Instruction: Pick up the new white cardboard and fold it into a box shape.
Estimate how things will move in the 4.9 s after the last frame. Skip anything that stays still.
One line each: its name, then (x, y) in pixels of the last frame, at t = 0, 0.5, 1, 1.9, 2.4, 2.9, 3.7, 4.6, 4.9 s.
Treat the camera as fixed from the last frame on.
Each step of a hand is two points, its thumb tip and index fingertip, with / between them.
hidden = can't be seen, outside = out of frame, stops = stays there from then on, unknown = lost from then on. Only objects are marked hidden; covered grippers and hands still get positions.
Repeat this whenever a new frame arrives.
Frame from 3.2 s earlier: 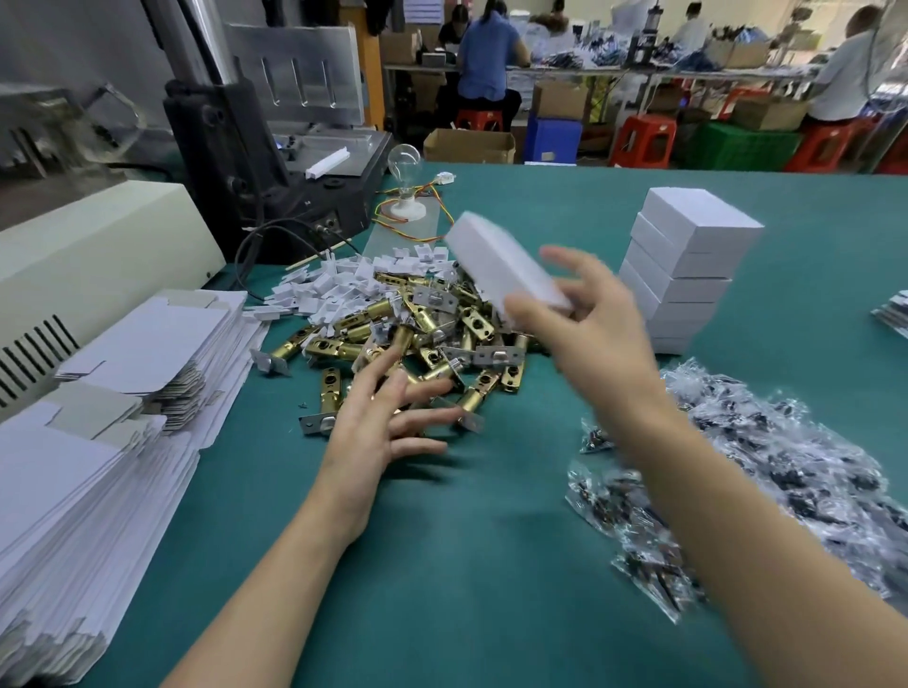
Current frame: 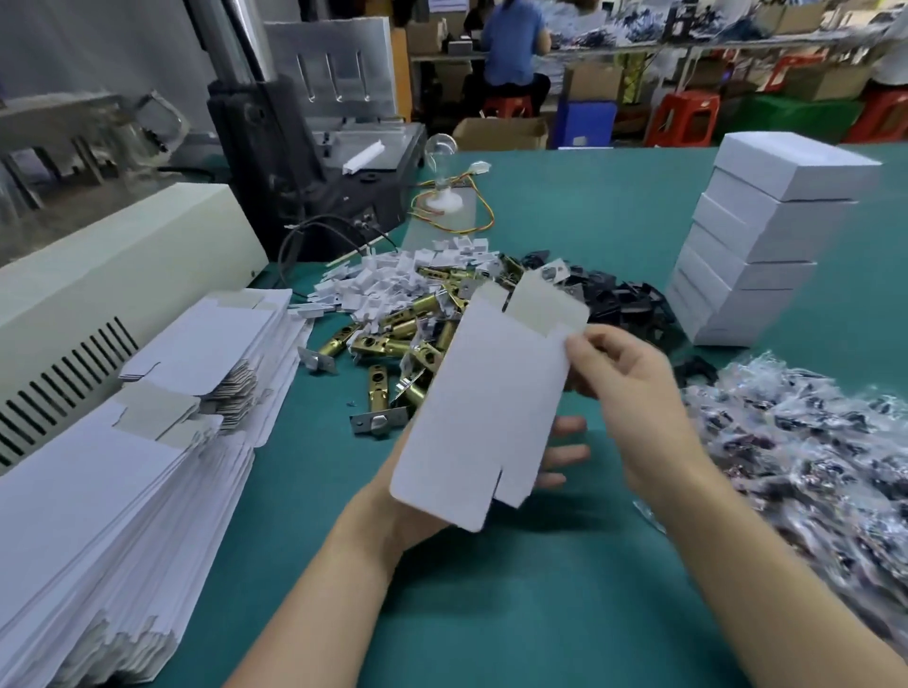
white cardboard box: (487, 401) (502, 422) (501, 423) (530, 419) (528, 421) (535, 464) (519, 459) (530, 519) (529, 497)
right hand: (570, 340)/(560, 354) (524, 376)/(528, 341) (520, 384)/(554, 374) (541, 371)/(543, 336) (526, 377)/(529, 336) (535, 370)/(519, 376) (527, 374)/(522, 352) (514, 386)/(509, 385) (508, 401)/(511, 390)

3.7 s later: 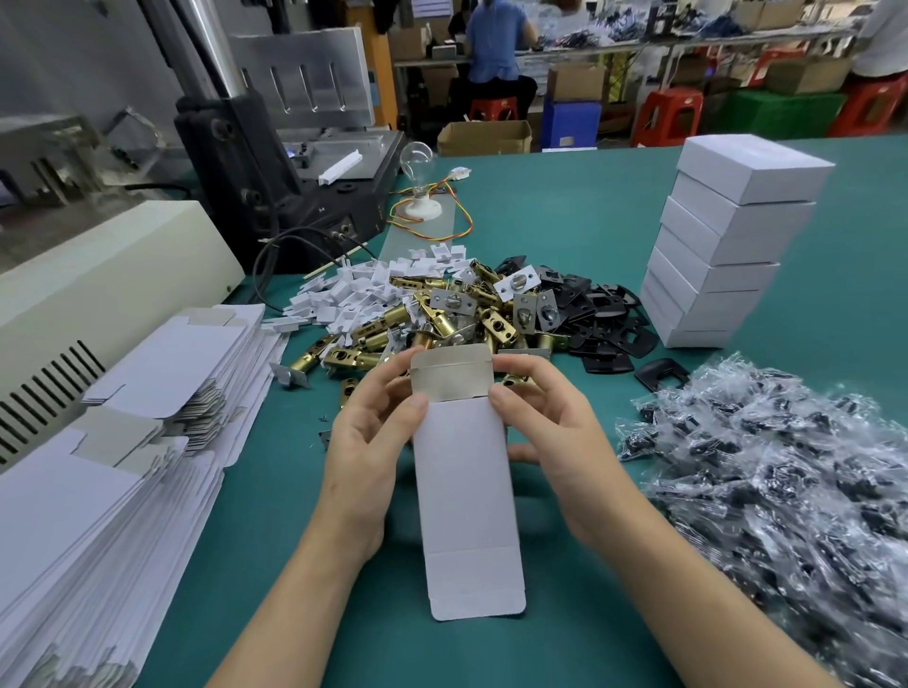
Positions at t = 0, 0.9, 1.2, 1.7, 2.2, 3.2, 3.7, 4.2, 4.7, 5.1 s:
white cardboard box: (465, 479) (477, 540) (475, 517) (495, 517) (513, 520) (499, 530) (524, 507) (517, 505) (461, 454) (469, 422)
left hand: (419, 394)/(422, 350) (432, 400)/(440, 409) (414, 382)/(416, 394) (450, 407)/(460, 411) (451, 417)/(467, 411) (446, 416)/(443, 435) (455, 418)/(474, 399) (448, 413)/(475, 403) (421, 400)/(444, 413) (410, 379)/(442, 389)
right hand: (489, 387)/(484, 364) (474, 400)/(471, 398) (469, 415)/(475, 403) (471, 412)/(487, 399) (484, 404)/(479, 404) (469, 426)/(458, 403) (500, 398)/(495, 395) (500, 398)/(497, 396) (485, 449)/(466, 405) (487, 444)/(492, 413)

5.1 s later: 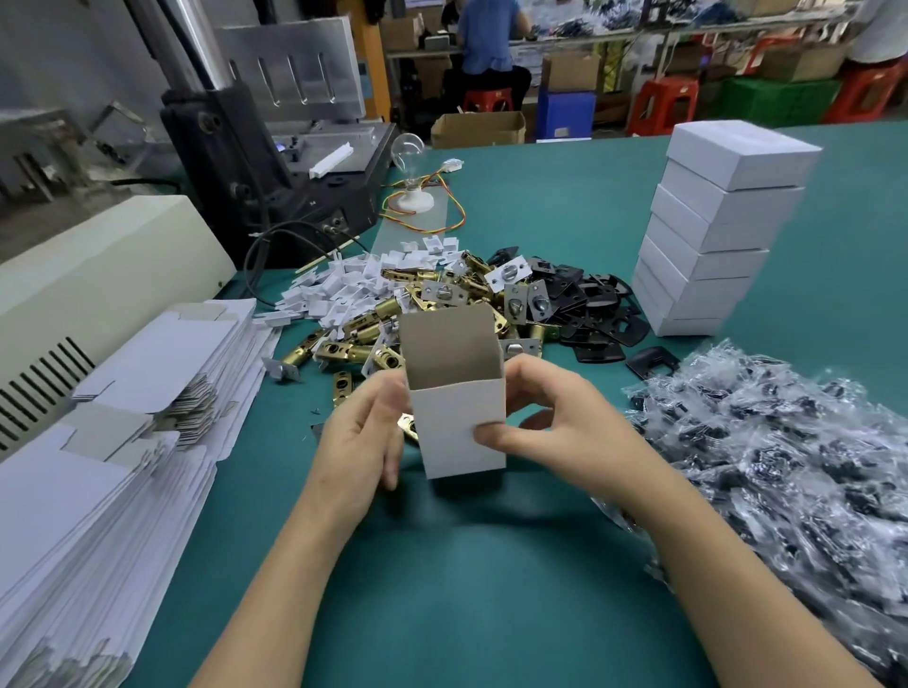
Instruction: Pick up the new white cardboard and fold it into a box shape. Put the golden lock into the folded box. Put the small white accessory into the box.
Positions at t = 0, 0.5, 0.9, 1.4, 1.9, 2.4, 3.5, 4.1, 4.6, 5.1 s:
white cardboard box: (458, 411) (468, 438) (473, 449) (472, 500) (478, 489) (460, 419) (470, 422) (472, 429) (476, 427) (484, 420)
golden lock latch: hidden hidden hidden (479, 398) (489, 393) (519, 344) (488, 372) (480, 403) (488, 408) (484, 411)
left hand: (397, 369)/(431, 379) (480, 479)/(474, 437) (488, 491)/(482, 449) (482, 528)/(487, 483) (478, 528)/(483, 489) (474, 456)/(471, 422) (488, 454)/(474, 394) (485, 467)/(477, 408) (483, 463)/(474, 410) (488, 459)/(477, 418)
right hand: (477, 433)/(481, 402) (572, 314)/(544, 327) (531, 336)/(528, 339) (467, 400)/(470, 391) (518, 385)/(483, 363) (500, 384)/(506, 347) (483, 374)/(464, 368) (475, 301)/(482, 304) (333, 282)/(333, 285) (337, 316)/(342, 310)

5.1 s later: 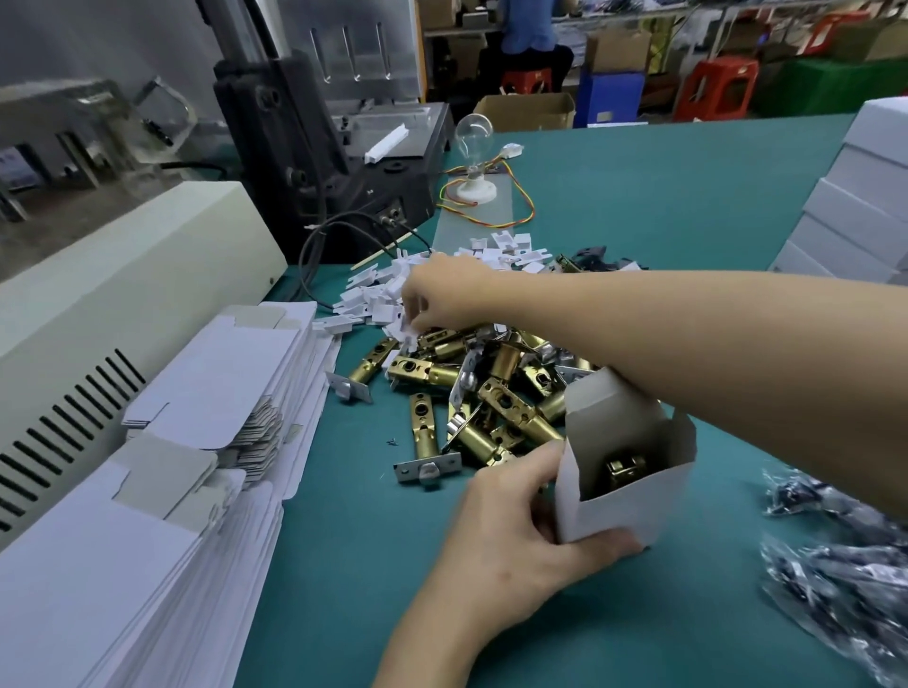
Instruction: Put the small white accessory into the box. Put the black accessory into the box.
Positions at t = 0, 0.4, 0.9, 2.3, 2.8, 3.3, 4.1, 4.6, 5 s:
small white plastic accessory: hidden (428, 272) (666, 344) hidden hidden hidden hidden hidden hidden
black strike plate: hidden hidden hidden hidden hidden hidden (693, 327) (689, 308) (695, 274)
left hand: (638, 535)/(611, 475) (635, 535)/(622, 465) (639, 529)/(617, 443) (627, 527)/(631, 452) (620, 524)/(630, 453) (638, 534)/(634, 453) (644, 537)/(628, 446) stops
right hand: (408, 325)/(412, 318) (431, 255)/(430, 256) (761, 309)/(683, 325) (714, 333)/(695, 320) (710, 331)/(723, 319) (692, 327)/(705, 316) (707, 341)/(713, 330) (694, 338)/(704, 323) (684, 321)/(723, 283)

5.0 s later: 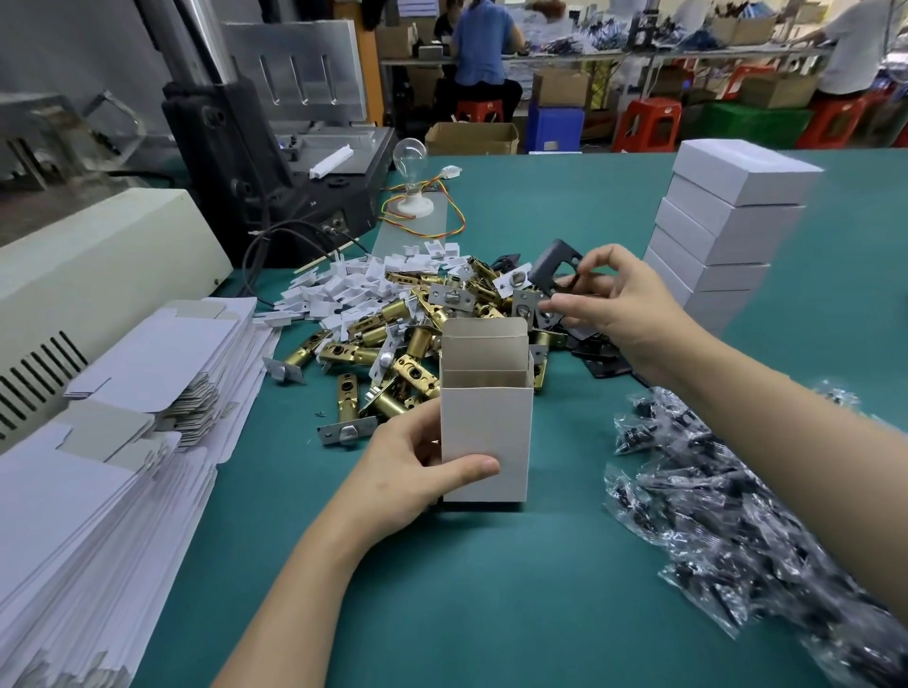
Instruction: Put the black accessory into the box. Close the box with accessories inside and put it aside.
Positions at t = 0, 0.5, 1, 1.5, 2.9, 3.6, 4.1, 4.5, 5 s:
black strike plate: (556, 267) (521, 263) (462, 359) hidden hidden hidden hidden hidden hidden
left hand: (499, 456)/(493, 394) (498, 452)/(492, 393) (496, 456)/(491, 401) (497, 454)/(491, 402) (498, 458)/(491, 396) (493, 464)/(476, 411) (468, 414)/(422, 349) (468, 413)/(447, 359) (446, 398)/(453, 408)
right hand: (550, 303)/(577, 273) (529, 256)/(515, 265) (471, 339)/(464, 341) (469, 370)/(453, 377) (525, 292)/(534, 291) (440, 370)/(445, 381) (447, 392)/(445, 391) (521, 345)/(521, 343) (524, 375)/(513, 401)

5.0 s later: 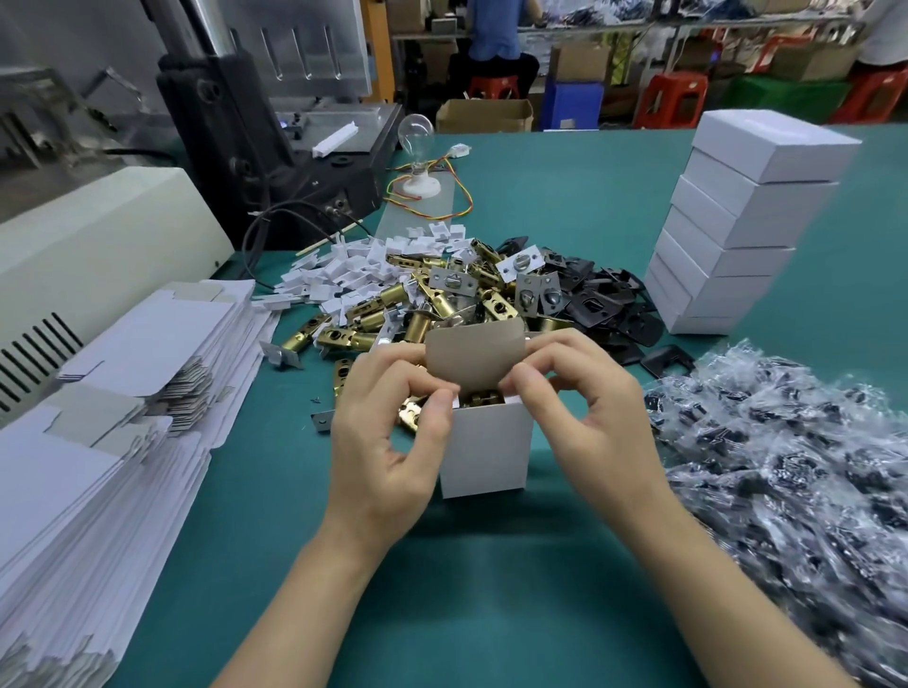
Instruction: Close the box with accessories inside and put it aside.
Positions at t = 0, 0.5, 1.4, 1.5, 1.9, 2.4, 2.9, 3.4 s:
white cardboard box: (484, 433) (485, 440) (486, 438) (485, 437) (486, 439) (484, 436) (480, 427) (453, 398)
left hand: (437, 388)/(446, 398) (444, 387)/(453, 375) (444, 378)/(460, 376) (446, 382)/(462, 378) (451, 389)/(469, 372) (456, 403)/(471, 383) (470, 414)/(446, 325) (452, 394)/(439, 364)
right hand: (521, 365)/(509, 392) (530, 377)/(508, 372) (514, 374)/(495, 367) (513, 379)/(496, 370) (509, 386)/(495, 379) (506, 398)/(499, 389) (507, 389)/(491, 368) (429, 478)/(475, 349)

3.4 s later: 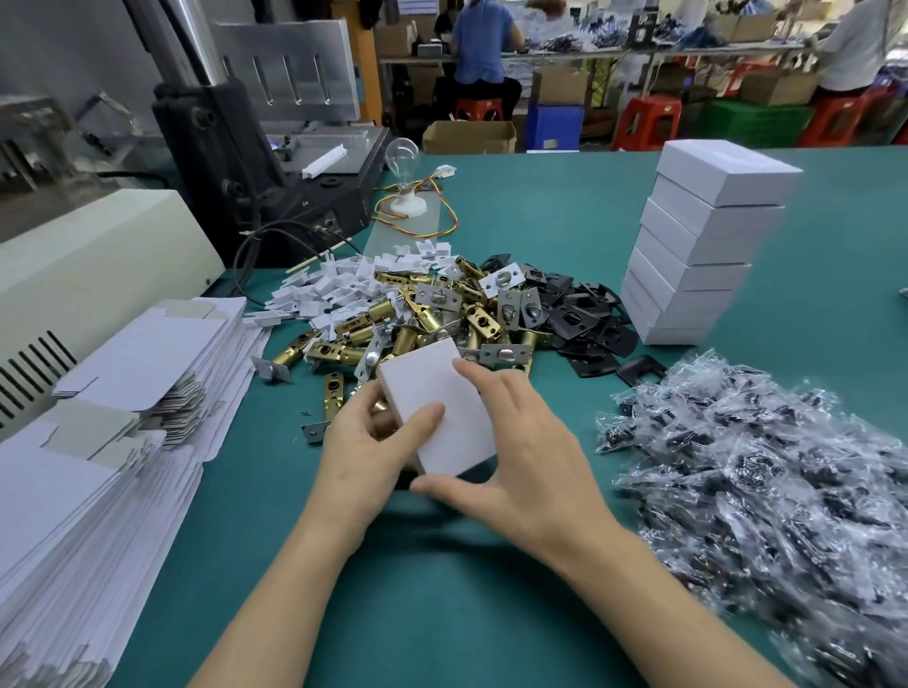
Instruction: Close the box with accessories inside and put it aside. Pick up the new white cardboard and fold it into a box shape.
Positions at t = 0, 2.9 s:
white cardboard box: (438, 407) (538, 255)
flat white cardboard blank: (140, 355) (107, 352)
right hand: (416, 483)/(458, 361) (244, 303)/(195, 288)

